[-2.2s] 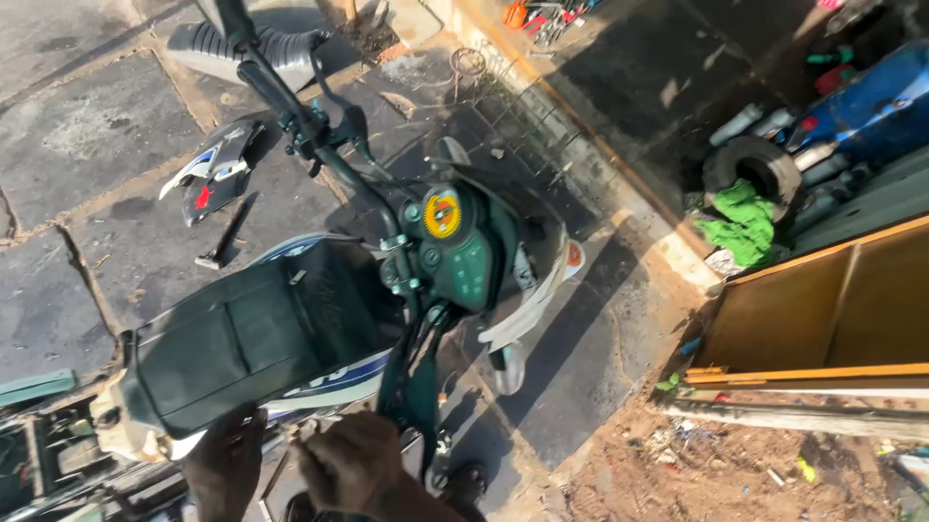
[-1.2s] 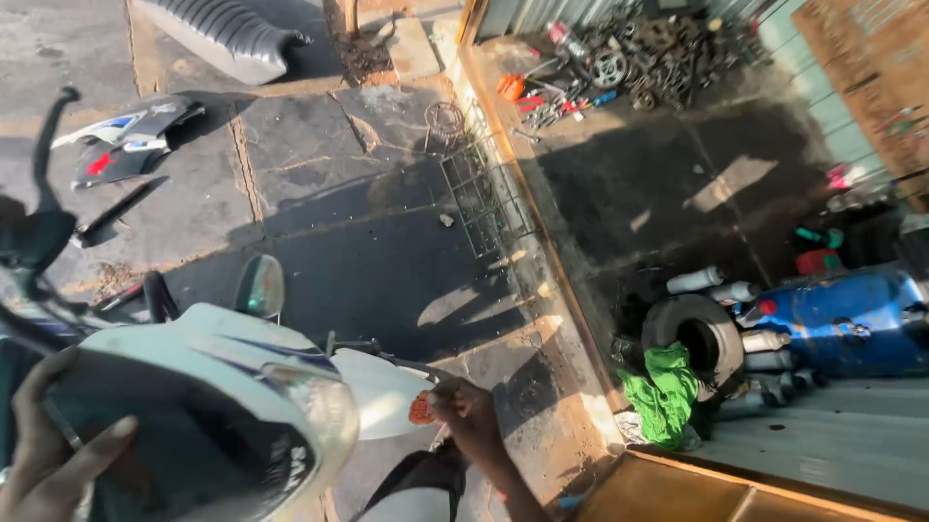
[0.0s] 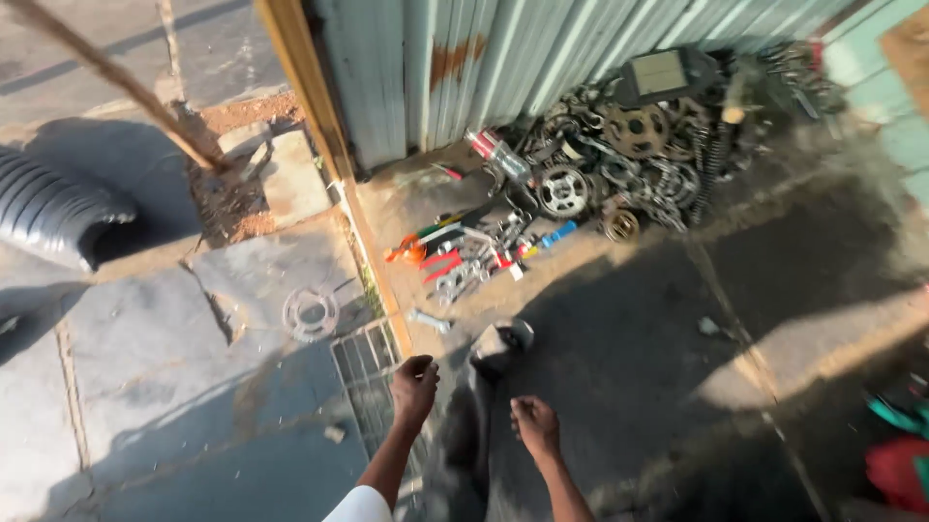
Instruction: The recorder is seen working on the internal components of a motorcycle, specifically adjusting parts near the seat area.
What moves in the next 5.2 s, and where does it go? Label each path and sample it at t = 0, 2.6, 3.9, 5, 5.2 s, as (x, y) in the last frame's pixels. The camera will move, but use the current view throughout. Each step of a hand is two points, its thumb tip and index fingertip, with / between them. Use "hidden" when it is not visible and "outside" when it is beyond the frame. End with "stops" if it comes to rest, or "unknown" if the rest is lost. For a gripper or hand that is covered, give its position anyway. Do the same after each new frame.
long silver ring spanner: hidden (79, 510) outside outside outside
left hand: (438, 365)/(434, 357) outside outside outside outside
right hand: (515, 400)/(514, 404) (177, 473)/(181, 474) outside outside outside

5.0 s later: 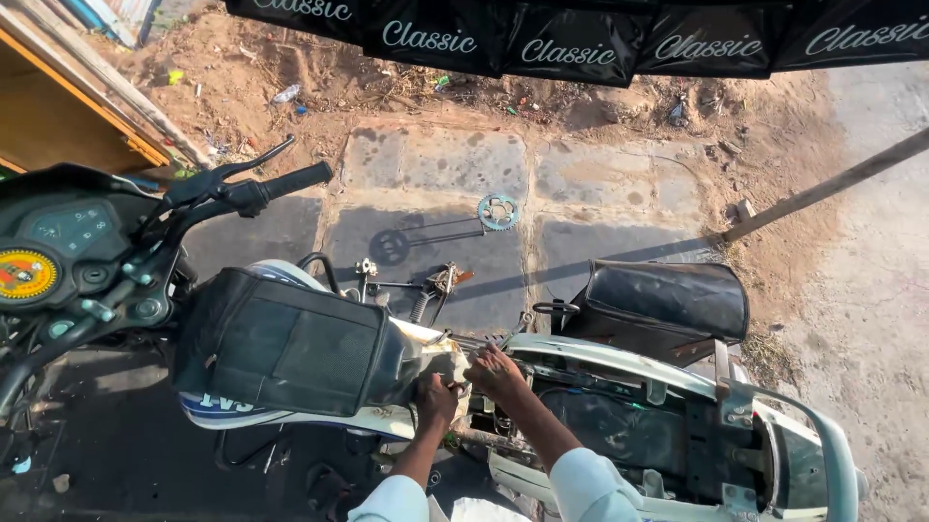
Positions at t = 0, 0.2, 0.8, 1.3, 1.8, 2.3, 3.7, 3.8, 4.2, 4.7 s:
long silver ring spanner: (493, 352) (523, 413) (493, 353) (515, 379) (483, 399) (510, 345) (519, 376) (507, 352) (520, 388) (497, 370)
right hand: (473, 381)/(475, 381) (475, 404)/(463, 396) (471, 391)/(463, 389) (471, 397)/(466, 391) (475, 407)/(464, 391) (478, 389)/(473, 385) (473, 393)/(471, 389) stops

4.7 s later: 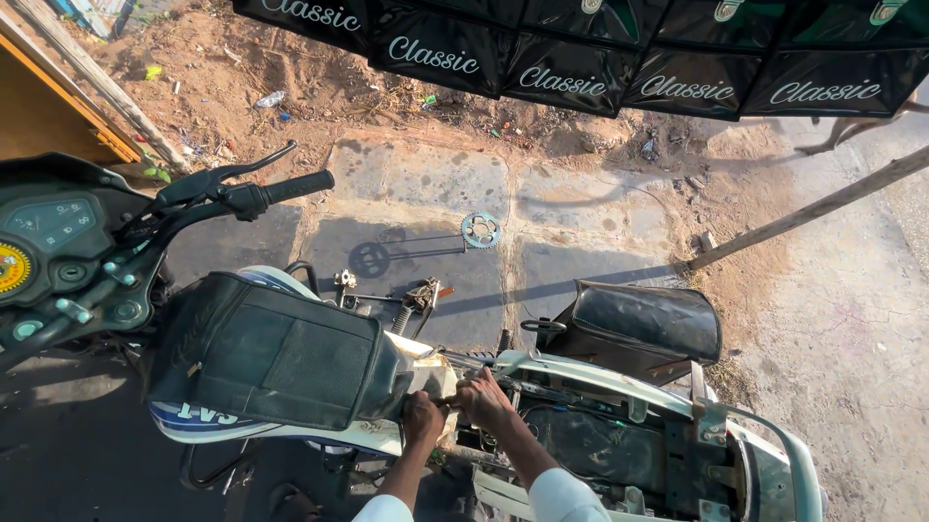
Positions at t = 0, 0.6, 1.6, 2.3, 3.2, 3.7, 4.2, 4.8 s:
long silver ring spanner: (479, 380) (508, 436) (482, 366) (483, 370) (504, 408) (474, 382) (501, 425) (498, 367)
left hand: (448, 400)/(431, 397) (448, 400)/(432, 394) (436, 399)/(425, 392) (449, 402)/(440, 400) (440, 403)/(428, 396) (427, 395)/(417, 390) (440, 401)/(433, 396) (430, 393)/(422, 389)
right hand: (451, 406)/(448, 401) (453, 409)/(452, 403) (448, 409)/(446, 407) (446, 414)/(441, 408) (445, 417)/(441, 415) (452, 407)/(444, 401) (450, 403)/(446, 396) (458, 392)/(449, 378)

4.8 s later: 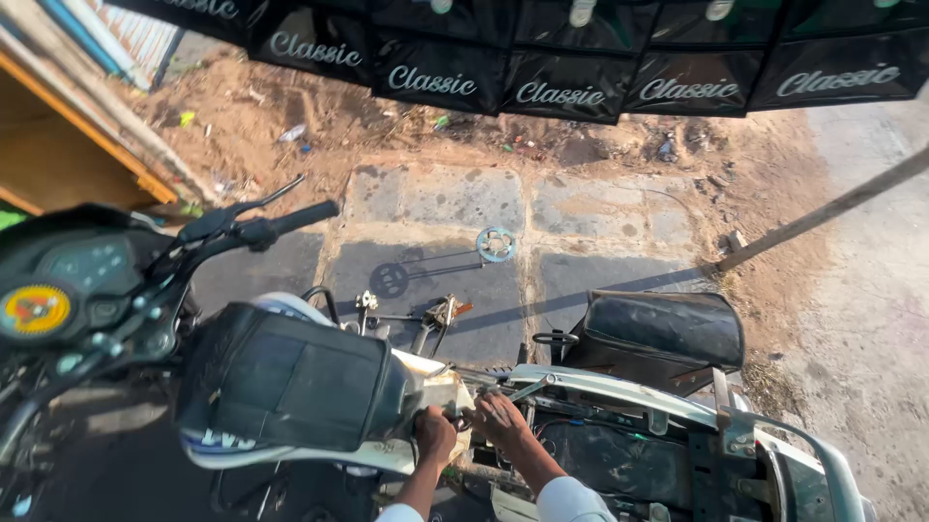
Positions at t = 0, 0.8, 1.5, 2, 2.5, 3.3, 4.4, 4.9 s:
long silver ring spanner: (515, 396) (491, 415) (493, 424) (491, 425) (490, 423) (488, 436) (495, 449) outside
left hand: (449, 425)/(441, 421) (446, 425)/(442, 419) (449, 400)/(450, 404) (446, 419)/(452, 413) (449, 412)/(452, 409) (452, 407)/(457, 406) (402, 451)/(375, 446) (388, 514)/(394, 509)
right hand: (476, 424)/(466, 410) (499, 419)/(523, 404) (500, 433)/(532, 433) (500, 434)/(526, 433) (496, 435)/(525, 438) (487, 444)/(515, 465) (522, 480)/(528, 496) outside

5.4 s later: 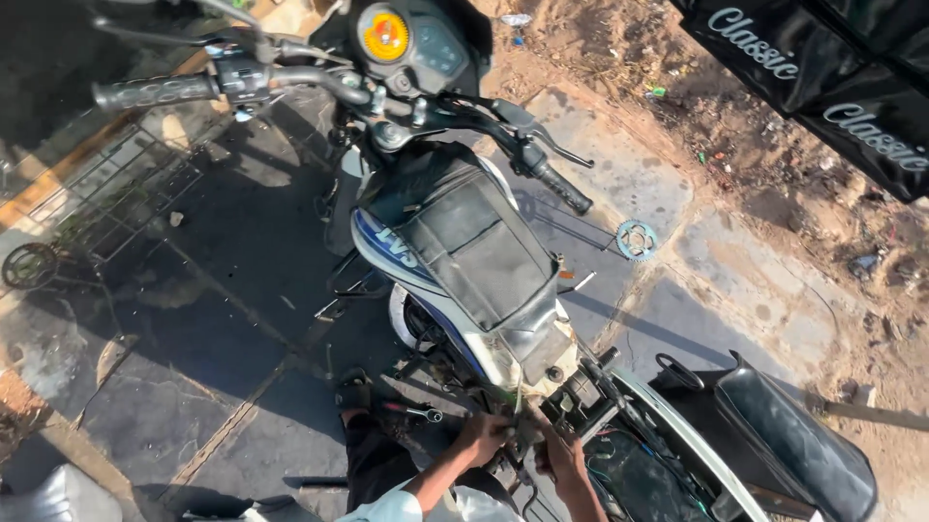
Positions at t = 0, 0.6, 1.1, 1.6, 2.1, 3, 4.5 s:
long silver ring spanner: (517, 406) (510, 380) (518, 382) hidden hidden hidden hidden
left hand: (514, 433)/(517, 432) (511, 404)/(509, 411) (525, 413)/(522, 406) (512, 407)/(514, 399) (511, 414)/(502, 420) (503, 415)/(499, 407) (574, 402)/(577, 401)
right hand: (541, 420)/(529, 428) (574, 424)/(569, 418) (562, 428)/(566, 423) (562, 407)/(560, 397) (540, 409)/(536, 396) (561, 408)/(552, 404) (556, 406)/(554, 405)

